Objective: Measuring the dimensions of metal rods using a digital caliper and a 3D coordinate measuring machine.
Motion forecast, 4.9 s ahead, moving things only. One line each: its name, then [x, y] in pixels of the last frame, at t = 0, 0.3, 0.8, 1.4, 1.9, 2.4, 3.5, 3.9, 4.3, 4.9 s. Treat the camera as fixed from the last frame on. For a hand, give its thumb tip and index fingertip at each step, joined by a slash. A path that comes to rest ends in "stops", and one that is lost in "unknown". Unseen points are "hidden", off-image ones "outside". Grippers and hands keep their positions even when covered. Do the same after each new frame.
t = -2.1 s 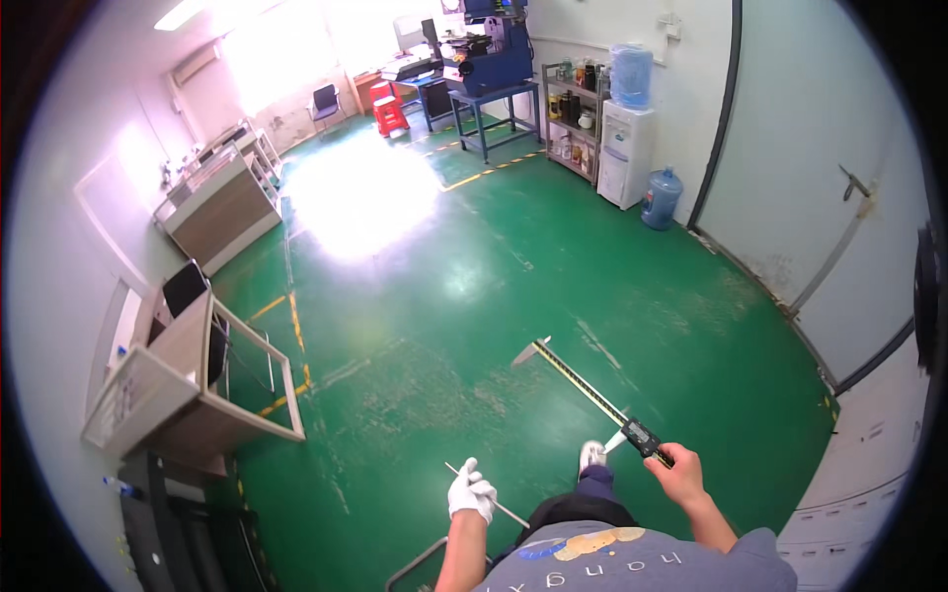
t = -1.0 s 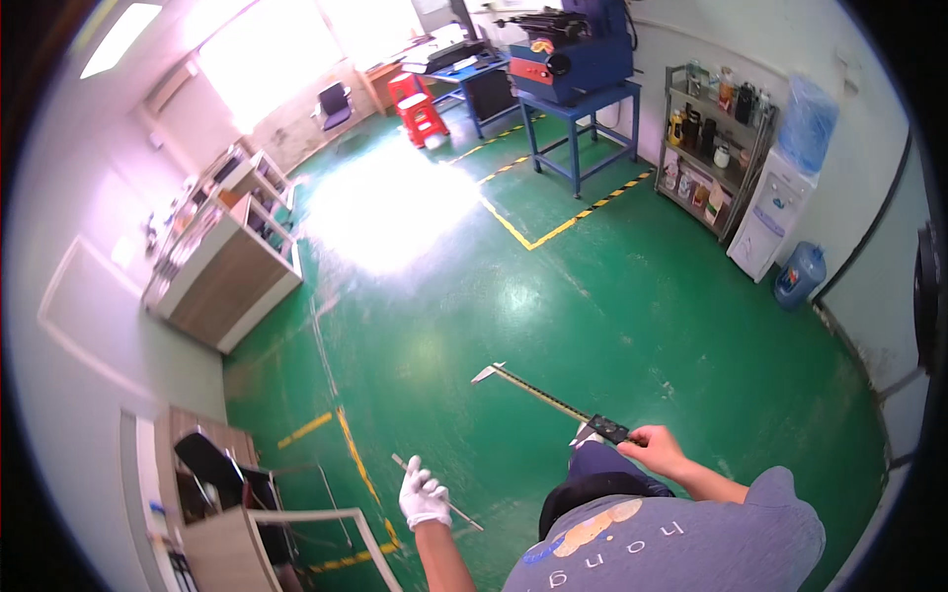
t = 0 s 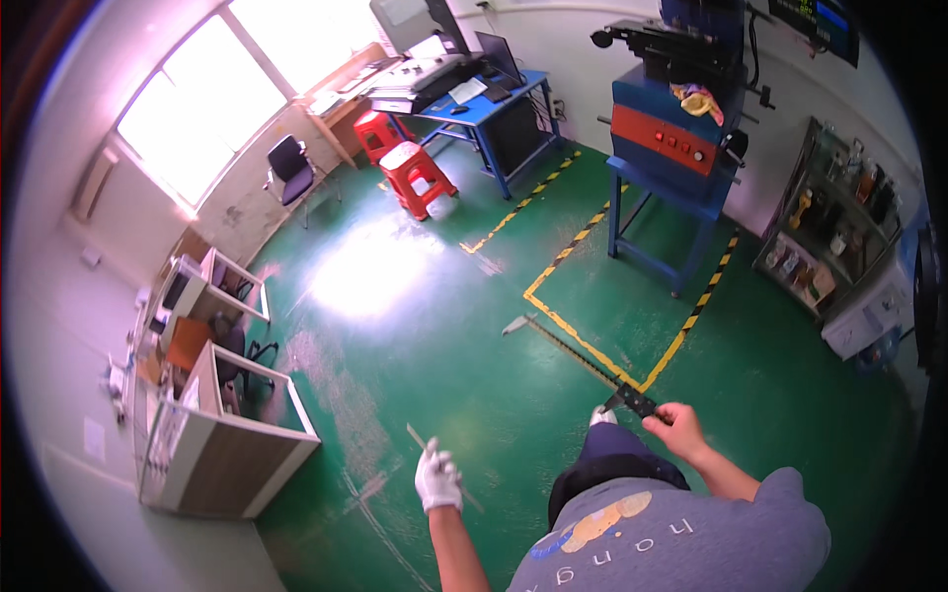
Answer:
digital caliper: [592, 367] [552, 275] [472, 188] [496, 156] [497, 157] [486, 160] [496, 147] stops
thin metal rod: [443, 468] [433, 387] [376, 315] [438, 165] [485, 133] stops
left hand: [433, 451]/[437, 442] [426, 379]/[431, 379] [377, 312]/[378, 316] [443, 166]/[443, 169] [487, 133]/[486, 137] [480, 119]/[479, 122] [481, 132]/[482, 134] stops
right hand: [644, 421]/[652, 422] [588, 317]/[600, 322] [494, 211]/[502, 216] [494, 171]/[500, 175] [474, 161]/[479, 161] [456, 156]/[465, 156] [478, 149]/[486, 147] stops

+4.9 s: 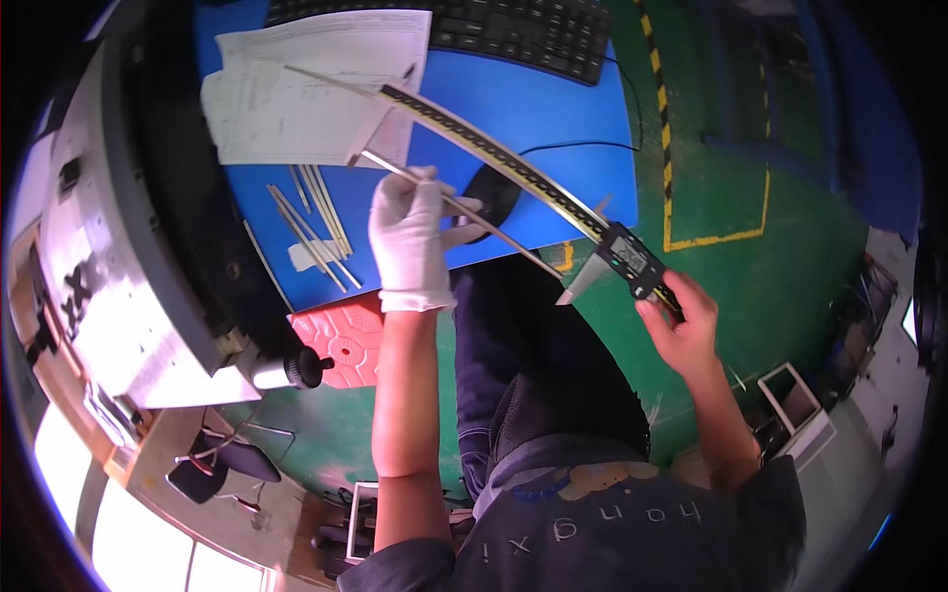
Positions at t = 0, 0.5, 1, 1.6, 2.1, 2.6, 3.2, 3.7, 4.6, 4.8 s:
digital caliper: [545, 188] [540, 202] [529, 214] [543, 208] [541, 202] [528, 204] [520, 214] [534, 214] [538, 207] [540, 208]
thin metal rod: [462, 209] [471, 223] [468, 232] [462, 226] [454, 227] [456, 230] [471, 239] [469, 242] [447, 236] [445, 239]
left hand: [431, 181]/[432, 174] [431, 191]/[434, 182] [415, 203]/[416, 193] [429, 198]/[429, 193] [426, 197]/[429, 190] [419, 200]/[422, 191] [410, 214]/[412, 200] [413, 202]/[403, 179] [415, 200]/[381, 172] [412, 200]/[379, 173]
right hand: [643, 302]/[659, 273] [631, 308]/[652, 284] [618, 310]/[641, 289] [629, 311]/[645, 286] [631, 309]/[646, 281] [624, 308]/[642, 284] [614, 311]/[636, 290] [624, 315]/[644, 293] [632, 310]/[645, 284] [631, 311]/[645, 284]

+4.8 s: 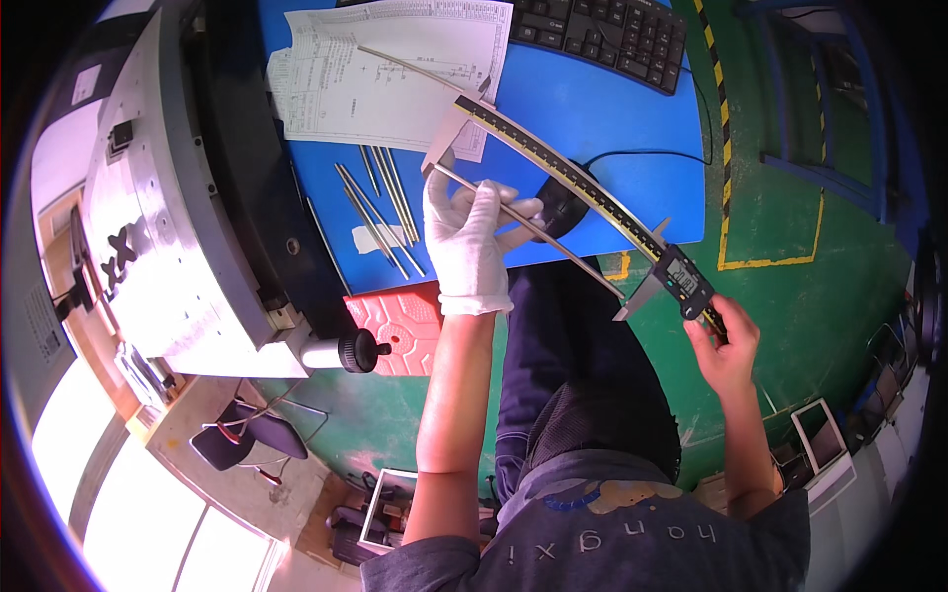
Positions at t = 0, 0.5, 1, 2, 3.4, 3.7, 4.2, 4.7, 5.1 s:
digital caliper: [610, 209] [597, 205] [587, 214] [671, 158] [643, 177] [600, 189] [599, 203] [601, 206] [589, 211]
thin metal rod: [532, 226] [552, 225] [559, 238] [477, 183] [456, 191] stops
thin metal rod: [382, 221] [382, 221] [382, 221] [382, 221] [379, 218] [504, 242] [514, 246] stops
left hand: [488, 186]/[453, 156] [474, 183]/[445, 151] [463, 191]/[435, 159] [495, 172]/[486, 183] [392, 213]/[392, 224] [489, 215]/[503, 208] [500, 212]/[496, 189] [503, 212]/[497, 190] [478, 209]/[481, 186]
right hand: [691, 323]/[708, 297] [685, 318]/[704, 297] [674, 321]/[697, 302] [716, 296]/[730, 277] [701, 311]/[715, 289] [687, 318]/[702, 290] [689, 325]/[704, 297] [691, 325]/[706, 297] [680, 321]/[699, 298]

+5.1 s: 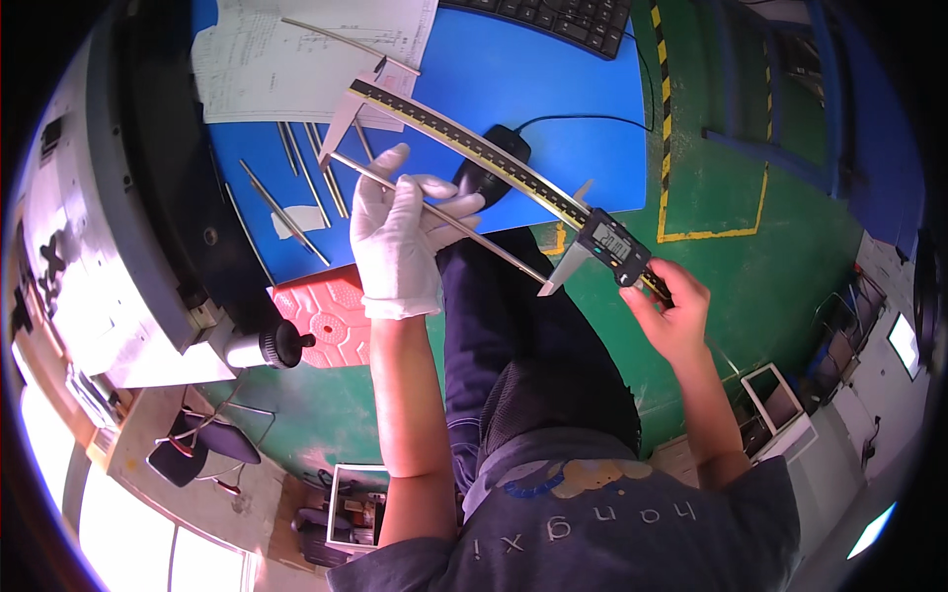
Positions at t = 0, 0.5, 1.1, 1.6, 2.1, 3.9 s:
digital caliper: [524, 179] [512, 194] [530, 184] [571, 156] [577, 146] [538, 190]
thin metal rod: [440, 213] [442, 223] [443, 216] [365, 167] [393, 173] [393, 173]
thin metal rod: [284, 213] [284, 213] [284, 213] [284, 213] [280, 206] [460, 223]
left hand: [403, 177]/[406, 155] [397, 185]/[394, 158] [416, 190]/[412, 169] [376, 159]/[363, 158] [288, 197]/[277, 206] [463, 211]/[460, 200]
right hand: [627, 289]/[646, 265] [613, 294]/[638, 275] [622, 292]/[644, 268] [646, 282]/[663, 258] [652, 276]/[668, 255] [634, 301]/[645, 276]

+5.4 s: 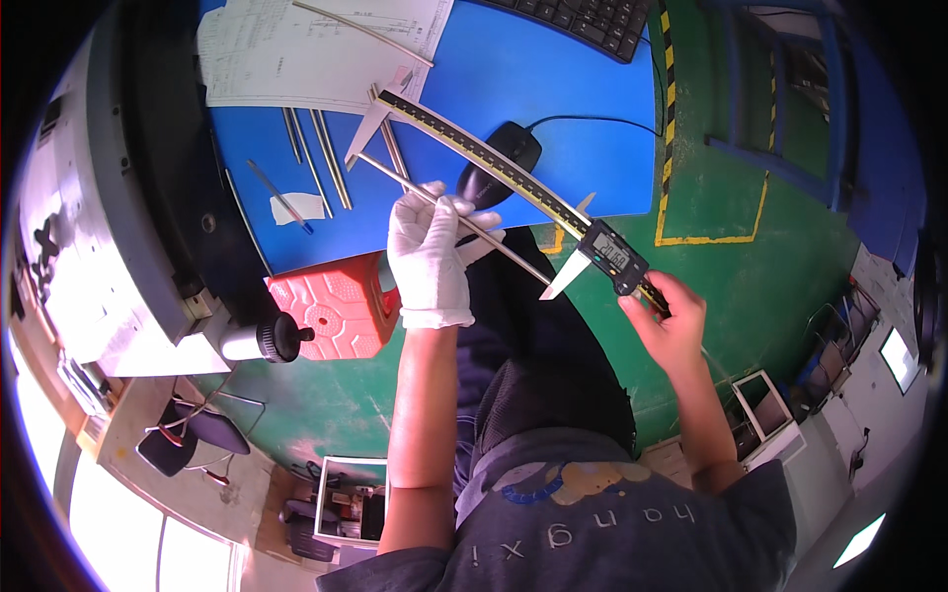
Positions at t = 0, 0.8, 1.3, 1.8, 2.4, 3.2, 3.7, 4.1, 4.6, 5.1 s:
digital caliper: [536, 192] [526, 204] [577, 155] [594, 152] [602, 156] [551, 178] [548, 185] [546, 184] [543, 184] [549, 189]
thin metal rod: [455, 215] [469, 219] [370, 182] [396, 172] stops
thin metal rod: [311, 163] [311, 163] [311, 163] [311, 163] [309, 145] [455, 201] stops
left hand: [444, 199]/[441, 188] [429, 208]/[434, 191] [394, 198]/[388, 190] [366, 170]/[364, 172] [308, 140]/[297, 142] [468, 202]/[464, 184] [469, 203]/[464, 186] unknown
right hand: [626, 300]/[643, 279] [614, 302]/[637, 285] [643, 289]/[660, 267] [656, 287]/[673, 265] [658, 288]/[672, 267] [635, 301]/[650, 275] [631, 303]/[647, 278] unknown

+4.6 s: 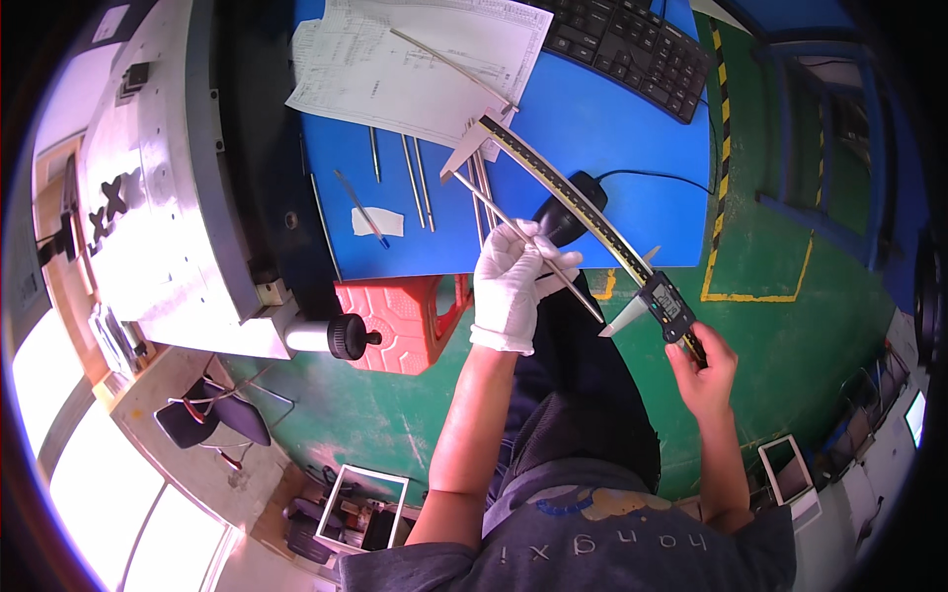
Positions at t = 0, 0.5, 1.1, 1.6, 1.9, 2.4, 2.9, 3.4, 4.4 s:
digital caliper: [604, 231] [609, 236] [595, 235] [582, 246] [598, 231] [661, 213] [679, 197] [669, 208] [601, 234]
thin metal rod: [530, 244] [535, 242] [553, 243] [579, 256] [543, 244] [460, 191] [460, 204] stops
thin metal rod: [413, 181] [413, 181] [413, 181] [413, 181] [413, 181] [413, 181] [413, 181] [398, 192] [523, 246]
left hand: [540, 243]/[535, 229] [539, 242]/[534, 226] [527, 242]/[524, 225] [505, 241]/[508, 220] [508, 236]/[509, 222] [465, 196]/[454, 194] [400, 148]/[397, 155] [396, 178]/[381, 175] [509, 230]/[520, 223]
right hand: [672, 347]/[687, 325] [670, 346]/[685, 326] [660, 346]/[682, 330] [653, 348]/[676, 335] [660, 346]/[681, 329] [691, 335]/[707, 320] [702, 332]/[716, 318] [695, 336]/[708, 322] [660, 357]/[678, 335]

